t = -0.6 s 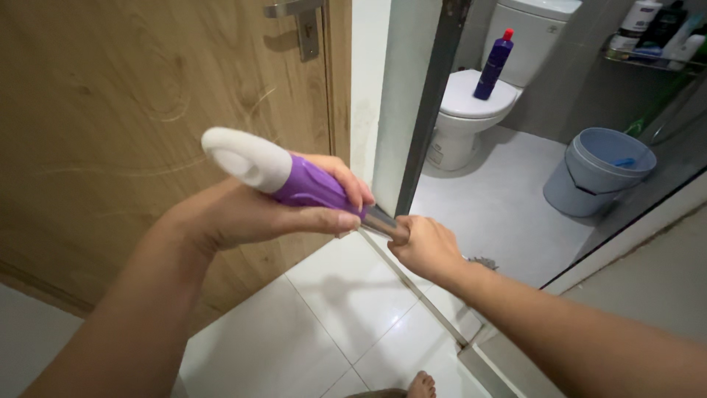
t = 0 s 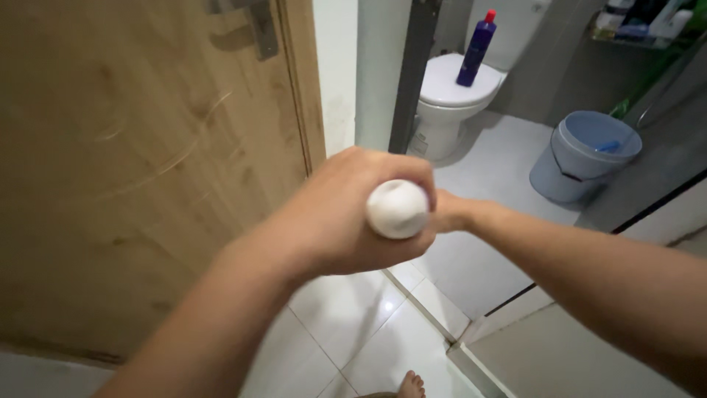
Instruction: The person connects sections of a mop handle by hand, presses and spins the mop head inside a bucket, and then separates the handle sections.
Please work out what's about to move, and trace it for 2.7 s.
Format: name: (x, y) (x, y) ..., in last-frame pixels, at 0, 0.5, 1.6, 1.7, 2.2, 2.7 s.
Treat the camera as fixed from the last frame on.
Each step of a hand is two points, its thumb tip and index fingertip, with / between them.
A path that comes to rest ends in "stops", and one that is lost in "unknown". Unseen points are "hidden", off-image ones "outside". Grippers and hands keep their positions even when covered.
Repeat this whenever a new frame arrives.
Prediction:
spin mop with purple and white grip: (398, 210) (492, 151) (489, 105) (483, 100) (457, 132) (501, 163)
left hand: (424, 239)/(420, 210) (509, 158)/(502, 140) (500, 109)/(498, 103) (493, 106)/(489, 100) (477, 157)/(478, 145) (556, 201)/(566, 193)
right hand: (387, 235)/(369, 205) (462, 190)/(454, 172) (503, 213)/(504, 205) (507, 215)/(508, 207) (530, 216)/(528, 209) (552, 199)/(545, 199)

